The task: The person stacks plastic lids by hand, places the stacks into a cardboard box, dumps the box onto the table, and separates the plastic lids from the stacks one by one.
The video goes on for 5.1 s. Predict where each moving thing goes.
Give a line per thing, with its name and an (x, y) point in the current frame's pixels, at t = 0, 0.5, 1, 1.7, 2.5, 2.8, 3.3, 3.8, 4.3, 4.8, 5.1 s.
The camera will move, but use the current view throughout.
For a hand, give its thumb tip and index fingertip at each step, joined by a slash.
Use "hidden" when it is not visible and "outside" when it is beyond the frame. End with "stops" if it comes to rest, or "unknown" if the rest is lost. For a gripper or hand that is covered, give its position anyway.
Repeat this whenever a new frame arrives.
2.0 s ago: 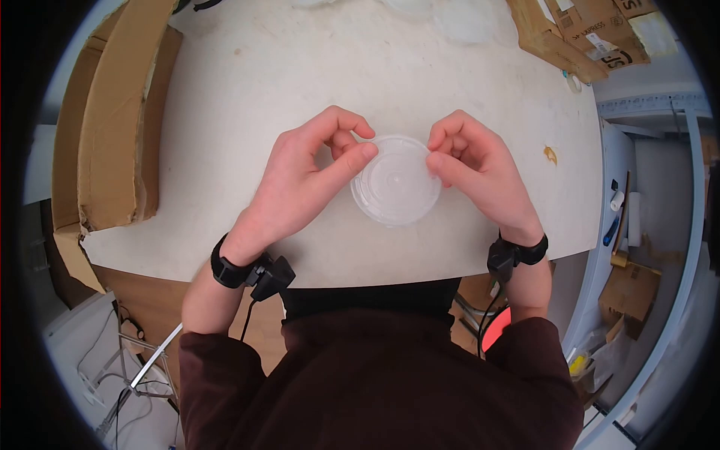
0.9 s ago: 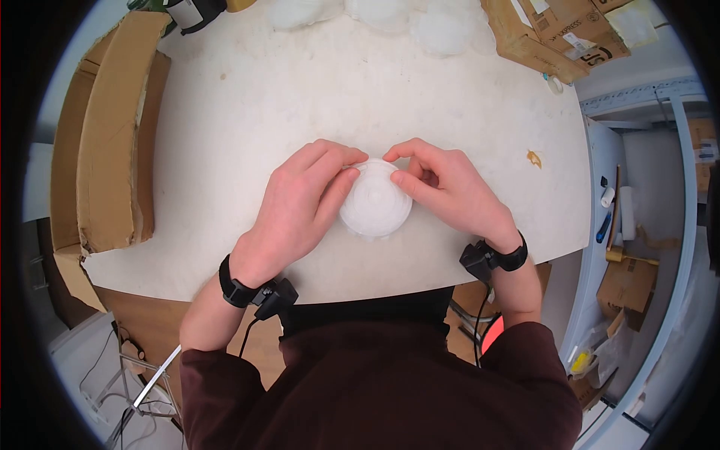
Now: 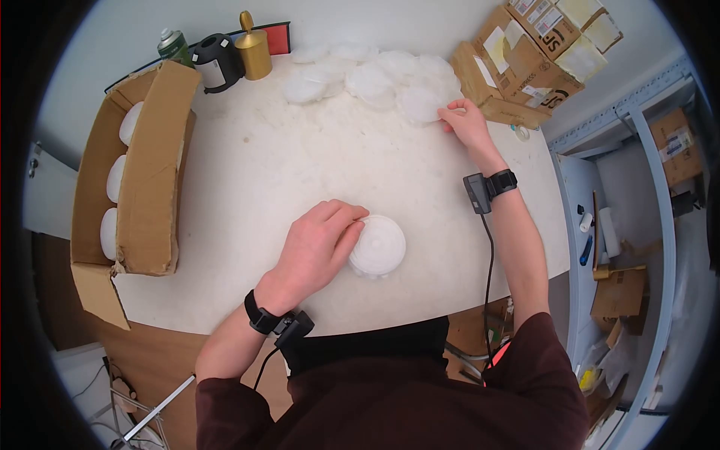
clear plastic lid: (420, 105) (439, 162) (391, 239) (370, 236) (375, 242) stops
left hand: (355, 225)/(362, 216) (358, 224)/(363, 210) (352, 214)/(361, 208) (350, 213)/(346, 212) (359, 224)/(363, 213) stops
right hand: (437, 111)/(448, 109) (454, 176)/(454, 166) (397, 222)/(398, 211) (400, 232)/(392, 223) (394, 228)/(391, 216) stops

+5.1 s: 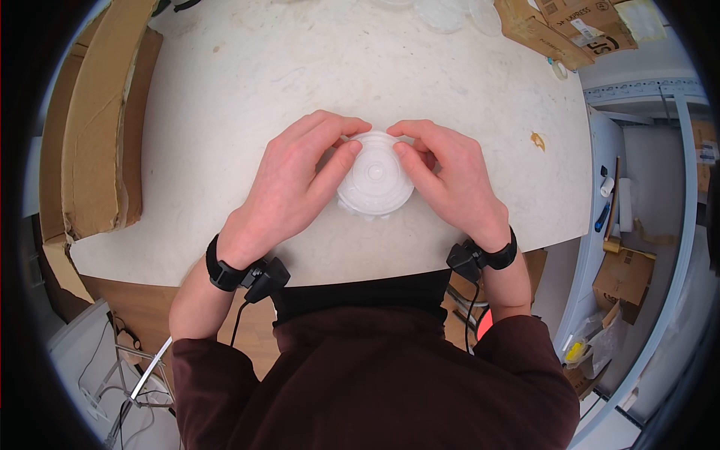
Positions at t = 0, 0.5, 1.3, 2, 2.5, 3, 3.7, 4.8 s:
clear plastic lid: hidden (444, 4) (440, 3) (408, 125) (383, 172) (374, 183) stops
left hand: (348, 144)/(362, 130) (351, 146)/(361, 132) (349, 148)/(360, 133) (344, 139)/(353, 100) (349, 144)/(360, 117) (352, 145)/(347, 138) (356, 145)/(355, 133) (381, 187)/(387, 146)
right hand: (400, 148)/(397, 137) (414, 133)/(411, 124) (448, 21)/(448, 22) (464, 125)/(452, 126) (424, 201)/(423, 152) (414, 217)/(416, 180) (404, 209)/(414, 167) (455, 67)/(454, 51)

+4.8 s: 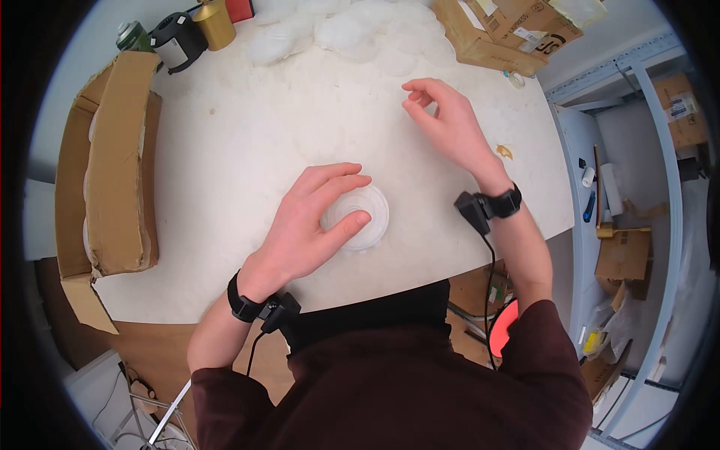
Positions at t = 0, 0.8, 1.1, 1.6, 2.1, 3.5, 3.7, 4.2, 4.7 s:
clear plastic lid: hidden (395, 63) (404, 64) (403, 68) (357, 170) (358, 213) stops
left hand: (361, 215)/(362, 182) (372, 240)/(370, 189) (370, 244)/(371, 188) (370, 242)/(369, 188) (322, 175)/(326, 142) (336, 204)/(338, 179) (335, 207)/(339, 180) (331, 221)/(341, 182) (334, 219)/(342, 183)
right hand: (410, 104)/(408, 90) (424, 87)/(422, 85) (417, 80)/(413, 77) (421, 91)/(423, 90) (400, 158)/(396, 160) (373, 194)/(363, 179) stops

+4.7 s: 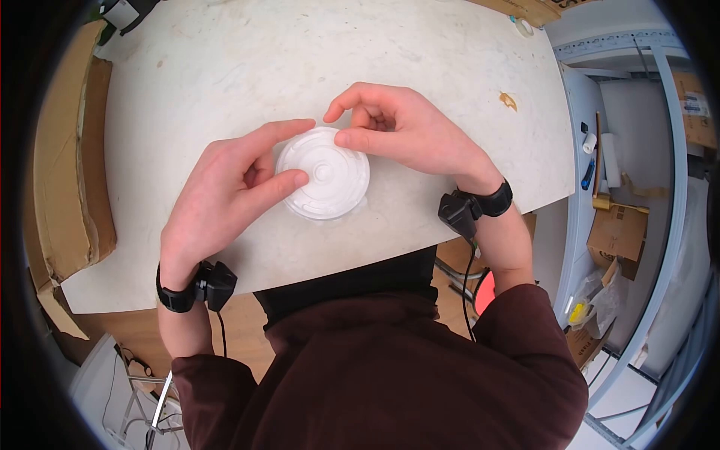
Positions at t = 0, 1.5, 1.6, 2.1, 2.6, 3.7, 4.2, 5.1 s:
clear plastic lid: hidden hidden hidden (438, 6) (423, 189) (329, 176) stops
left hand: (296, 177)/(307, 129) (288, 140)/(295, 124) (288, 141)/(295, 125) (286, 144)/(293, 129) (289, 139)/(297, 126) (287, 132)/(298, 116) (288, 136)/(298, 115) (294, 142)/(307, 121)
right hand: (342, 141)/(330, 126) (427, 6)/outside (428, 8)/outside (481, 36)/(469, 12) (452, 133)/(447, 123) (371, 206)/(357, 198) (357, 221)/(353, 182) (348, 216)/(349, 178)

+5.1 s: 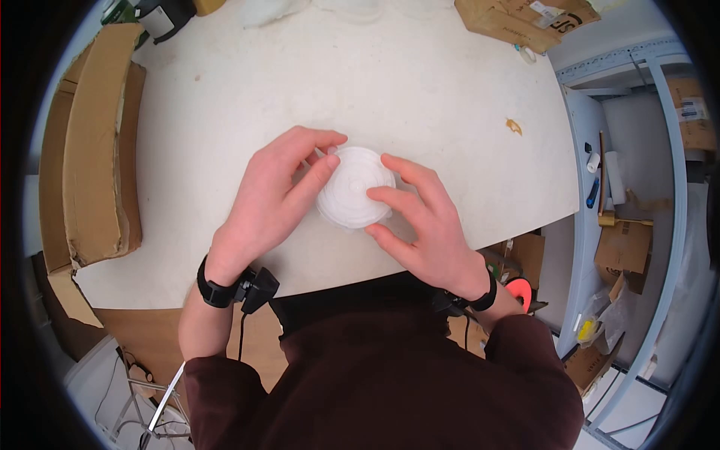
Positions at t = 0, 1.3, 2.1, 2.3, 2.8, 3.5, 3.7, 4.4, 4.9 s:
clear plastic lid: hidden (420, 9) (364, 192) (359, 191) (361, 190) (356, 193) (356, 193) (356, 193) hidden
clear plastic lid: hidden hidden hidden hidden hidden outside outside (391, 61) (367, 186)
left hand: (329, 160)/(340, 142) (335, 160)/(340, 147) (335, 154)/(341, 147) (342, 168)/(345, 149) (338, 176)/(347, 143) (362, 246)/(371, 149) unknown
right hand: (373, 227)/(376, 192) (443, 22)/(434, 16) (373, 158)/(366, 152) (367, 157)/(361, 143) (371, 166)/(361, 149) (369, 31)/(382, 15) (344, 29)/outside (386, 99)/(405, 57) (366, 230)/(390, 165)

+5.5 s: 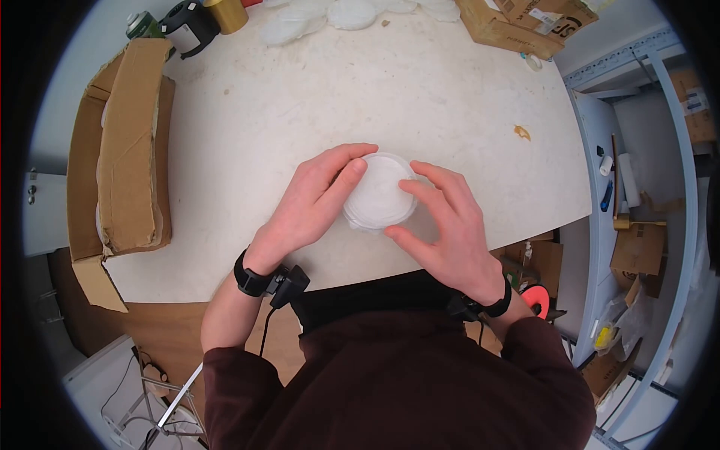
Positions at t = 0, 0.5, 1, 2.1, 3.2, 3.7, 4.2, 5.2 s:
clear plastic lid: hidden hidden hidden outside (376, 192) stops
left hand: (358, 160)/(371, 152) (362, 162)/(376, 156) (365, 172)/(376, 157) (365, 175)/(371, 156) (346, 148)/(366, 149) (359, 166)/(367, 157) stops
right hand: (393, 228)/(406, 184) (388, 234)/(401, 191) (407, 175)/(414, 132) (392, 8)/(390, 3) (382, 163)/(378, 155) (377, 163)/(374, 148) (376, 49)/(378, 39) (317, 9)/(317, 6)

